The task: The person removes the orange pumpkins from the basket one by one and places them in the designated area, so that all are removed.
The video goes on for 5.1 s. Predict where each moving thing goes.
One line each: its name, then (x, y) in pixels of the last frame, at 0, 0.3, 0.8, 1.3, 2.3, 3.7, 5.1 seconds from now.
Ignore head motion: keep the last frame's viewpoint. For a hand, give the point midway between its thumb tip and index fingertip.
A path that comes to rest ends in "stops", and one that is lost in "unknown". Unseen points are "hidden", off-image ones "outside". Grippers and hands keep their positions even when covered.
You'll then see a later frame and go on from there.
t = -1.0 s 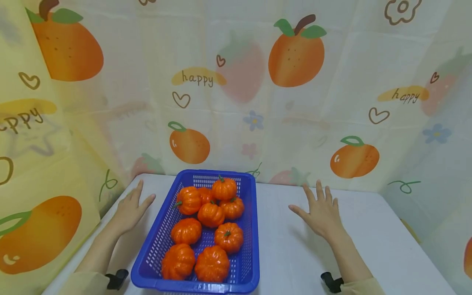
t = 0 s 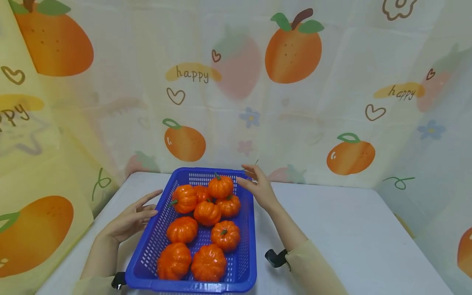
small orange pumpkin: (221, 187) (221, 187) (221, 187) (219, 187) (217, 186) (259, 165) (272, 189)
right hand: (235, 172) (227, 171) (221, 171) (215, 178) (212, 184) (257, 164) (271, 186)

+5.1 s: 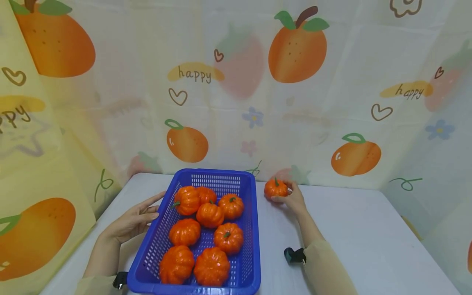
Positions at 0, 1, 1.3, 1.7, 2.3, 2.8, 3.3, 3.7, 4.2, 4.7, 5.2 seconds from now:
small orange pumpkin: (210, 216) (210, 216) (210, 216) (210, 216) (210, 216) (210, 216) (210, 216) (209, 215) (209, 216) (210, 213) (211, 205)
right hand: (274, 188) (273, 188) (274, 186) (277, 179) (257, 172) (223, 185) (204, 200) (202, 210) (203, 215) (206, 211) (207, 202)

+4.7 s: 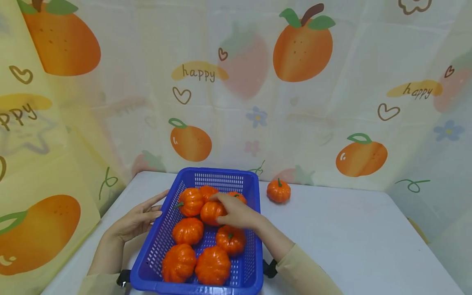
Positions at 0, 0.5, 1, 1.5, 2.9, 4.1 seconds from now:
small orange pumpkin: (213, 212) (214, 205) (221, 191) (237, 182) (291, 174) (309, 186)
right hand: (208, 210) (210, 202) (218, 188) (235, 181) (283, 173) (302, 185)

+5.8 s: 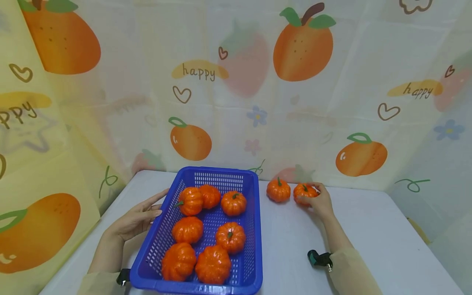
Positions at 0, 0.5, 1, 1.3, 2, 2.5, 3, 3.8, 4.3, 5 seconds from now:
small orange pumpkin: (231, 238) (231, 238) (231, 238) (231, 238) (231, 238) (231, 238) (229, 237) (227, 232) (224, 223) (230, 199)
right hand: (300, 189) (300, 177) (281, 172) (263, 177) (224, 206) (218, 226) (222, 236) (220, 232) (214, 222) (223, 199)

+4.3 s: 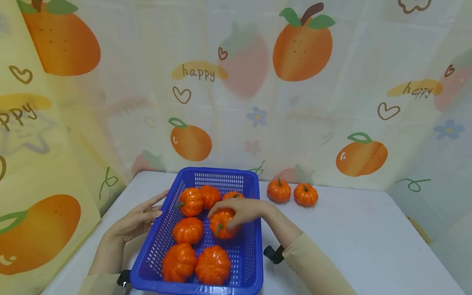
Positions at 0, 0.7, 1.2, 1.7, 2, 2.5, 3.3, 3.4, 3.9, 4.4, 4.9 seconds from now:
small orange pumpkin: (224, 224) (231, 199) (248, 180) (281, 167) (296, 169) (313, 177) (334, 190) (334, 192) (332, 197) stops
right hand: (215, 223) (224, 199) (241, 179) (275, 165) (290, 165) (307, 173) (329, 186) (329, 188) (328, 193) (327, 194) (331, 191)

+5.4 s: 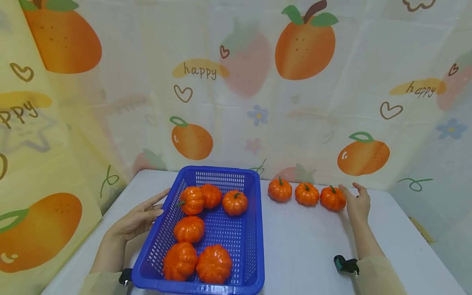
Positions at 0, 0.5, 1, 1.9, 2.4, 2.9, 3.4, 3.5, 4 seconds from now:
right hand: (342, 183) (334, 172) (298, 167) (224, 207) (205, 232) (203, 250) (207, 261) stops

